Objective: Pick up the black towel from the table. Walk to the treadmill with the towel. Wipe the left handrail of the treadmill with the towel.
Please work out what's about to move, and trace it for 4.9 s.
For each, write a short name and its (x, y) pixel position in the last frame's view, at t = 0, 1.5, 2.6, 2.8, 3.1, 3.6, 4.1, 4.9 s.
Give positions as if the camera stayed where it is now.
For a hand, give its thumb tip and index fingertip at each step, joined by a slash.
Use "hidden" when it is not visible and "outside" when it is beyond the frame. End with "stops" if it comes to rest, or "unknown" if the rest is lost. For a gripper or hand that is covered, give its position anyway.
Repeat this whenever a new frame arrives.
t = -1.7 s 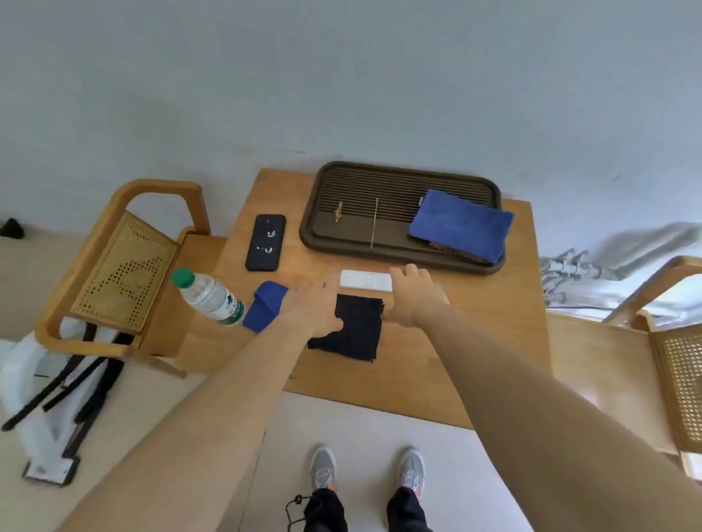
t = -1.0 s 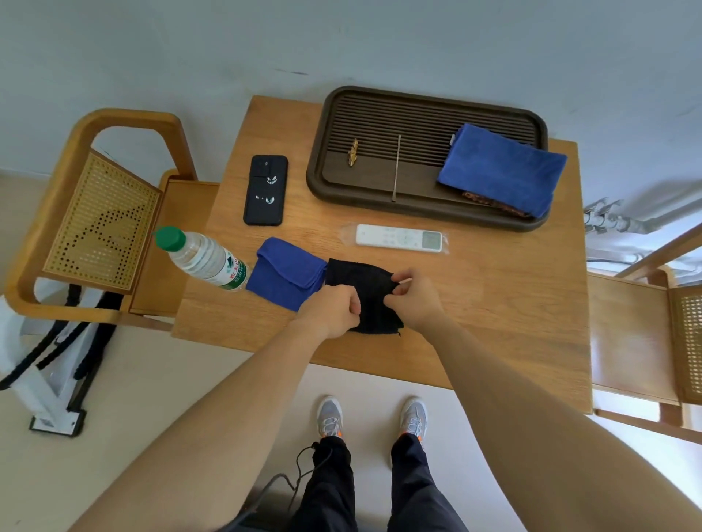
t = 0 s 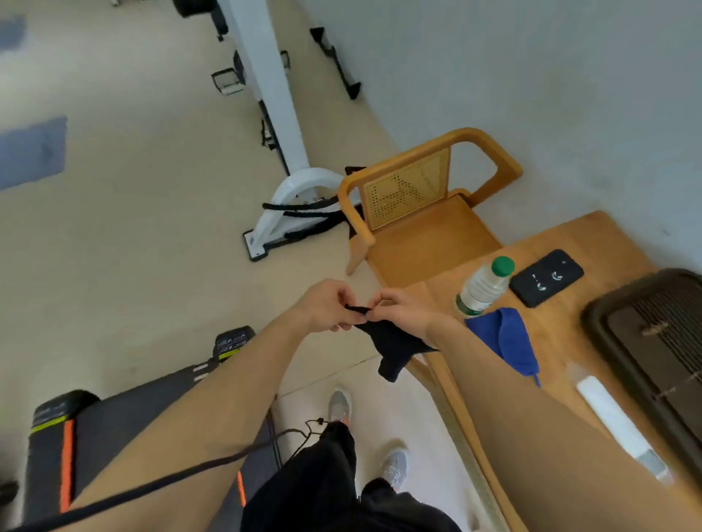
black towel: (392, 340) outside outside outside outside hidden hidden hidden
left hand: (366, 320)/(352, 310) outside outside outside outside unknown
right hand: (366, 317)/(370, 317) outside outside outside outside unknown

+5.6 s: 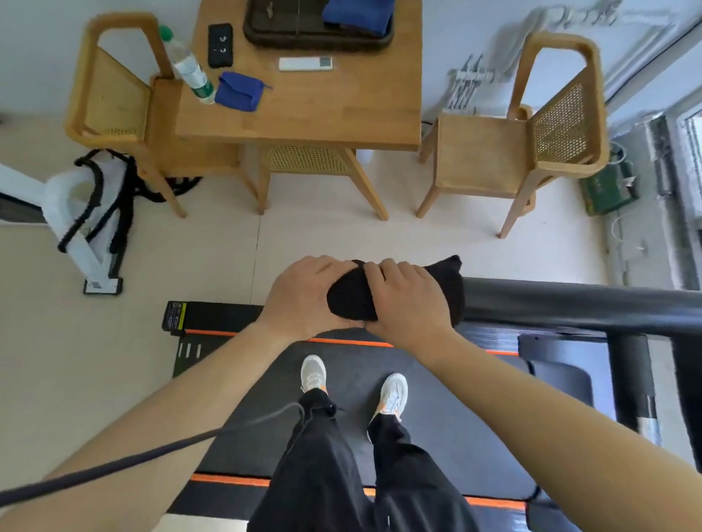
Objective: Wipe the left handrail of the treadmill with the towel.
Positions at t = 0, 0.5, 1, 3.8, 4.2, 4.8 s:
black towel: (367, 293) (321, 292) (362, 297) (504, 314) (496, 308) (502, 307)
left hand: (364, 318)/(355, 273) (302, 272)/(325, 271) (355, 269)/(354, 289) (549, 297)/(538, 291) (505, 285)/(508, 282) (571, 285)/(582, 290)
right hand: (368, 318)/(377, 278) (303, 284)/(339, 276) (373, 257)/(385, 280) unknown

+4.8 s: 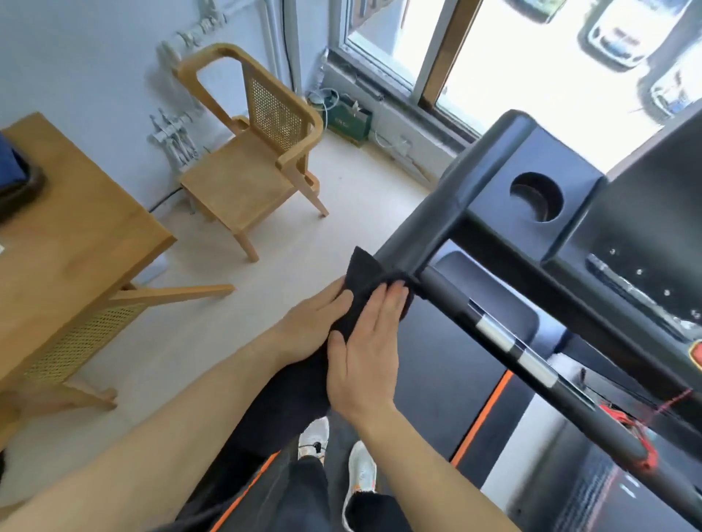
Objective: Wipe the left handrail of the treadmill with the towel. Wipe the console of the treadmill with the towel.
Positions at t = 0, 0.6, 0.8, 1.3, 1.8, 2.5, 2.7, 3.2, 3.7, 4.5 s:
black towel: (324, 362) (397, 266) (437, 242) (481, 195) (510, 191) (500, 212) (499, 206) (507, 211) (498, 224) (520, 210)
left hand: (351, 288)/(365, 276) (408, 216)/(422, 218) (461, 160)/(474, 174) (498, 128)/(507, 141) (546, 126)/(527, 143) (531, 169)/(541, 143) (553, 146)/(556, 131) (522, 191)/(530, 159) (508, 199)/(514, 162) (523, 202)/(519, 147)
right hand: (340, 328)/(388, 282) (405, 251)/(427, 214) (456, 184)/(480, 149) (499, 150)/(535, 130) (554, 144)/(558, 164) (536, 186)/(555, 178) (557, 164)/(581, 154) (514, 213)/(559, 203) (509, 224)/(538, 210) (540, 231)/(557, 200)

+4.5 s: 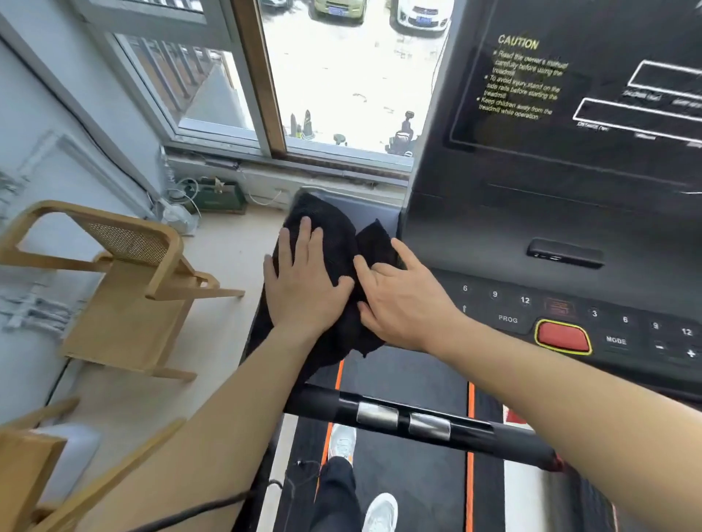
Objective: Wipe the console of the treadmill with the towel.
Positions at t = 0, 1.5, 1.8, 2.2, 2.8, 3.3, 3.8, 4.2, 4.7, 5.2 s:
black towel: (342, 285) (339, 294) (336, 300) (313, 300) (314, 290) (320, 295) (332, 290) (344, 298) (323, 357) (325, 402)
left hand: (342, 275)/(314, 227) (340, 250)/(328, 200) (328, 266)/(322, 208) (326, 256)/(318, 208) (327, 252)/(320, 211) (323, 258)/(314, 219) (361, 214)/(359, 190) (340, 297)/(329, 258) (290, 371)/(291, 338) (353, 343)/(322, 351)
right hand: (363, 302)/(368, 260) (381, 256)/(372, 249) (381, 264)/(371, 259) (337, 290)/(343, 273) (325, 299)/(363, 300) (334, 298)/(354, 291) (347, 266)/(381, 227) (351, 330)/(374, 279) (374, 362)/(369, 350) (398, 325)/(420, 345)

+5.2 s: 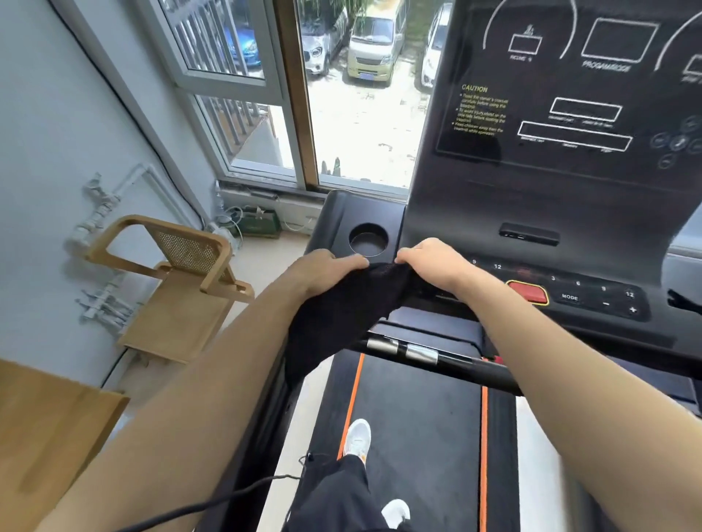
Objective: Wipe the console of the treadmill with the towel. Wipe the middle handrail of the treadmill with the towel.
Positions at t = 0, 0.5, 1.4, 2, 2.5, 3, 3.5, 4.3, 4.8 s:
black towel: (346, 309) (385, 296) (368, 366) (367, 351) (382, 348) (406, 353) (428, 358) (451, 391) (455, 377)
left hand: (365, 264)/(344, 280) (345, 287)/(362, 264) (353, 358)/(352, 344) (354, 354)/(353, 344) (363, 353)/(363, 343) (392, 360)/(391, 350) (417, 364)/(413, 354) (444, 386)/(441, 374) (449, 375)/(444, 362)
right hand: (394, 256)/(411, 277) (419, 302)/(416, 294) (373, 361)/(382, 349) (375, 358)/(380, 349) (393, 360)/(399, 349) (417, 366)/(426, 356) (445, 369)/(448, 362) (464, 389)/(466, 381) (465, 381)/(466, 370)

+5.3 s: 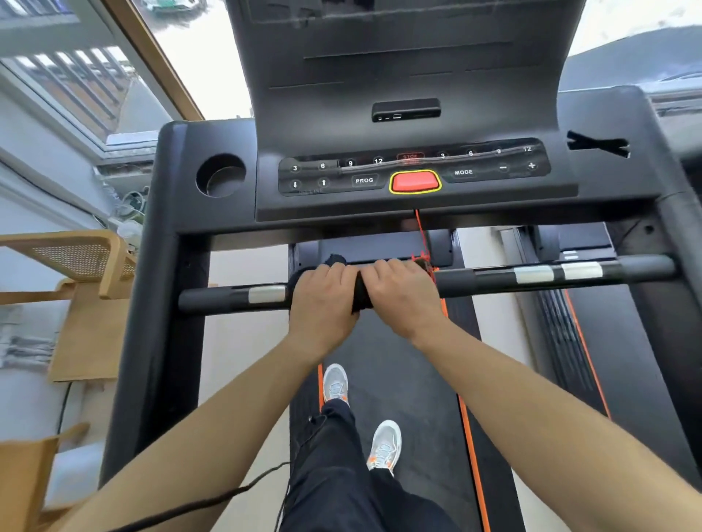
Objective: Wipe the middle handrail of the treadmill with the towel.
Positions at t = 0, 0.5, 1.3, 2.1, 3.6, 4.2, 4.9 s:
black towel: (360, 291) (353, 300) (475, 320) (480, 294) (490, 312) (525, 307) (557, 274)
left hand: (346, 307)/(347, 287) (328, 274)/(340, 260) (436, 288)/(424, 284) (465, 292)/(461, 279) (481, 307)/(469, 292) (520, 298)/(513, 286) (539, 279)/(536, 267)
right hand: (386, 284)/(379, 281) (384, 273)/(378, 249) (485, 306)/(515, 309) (492, 296)/(495, 278) (505, 303)/(511, 285) (538, 299)/(536, 284) (579, 281)/(579, 272)

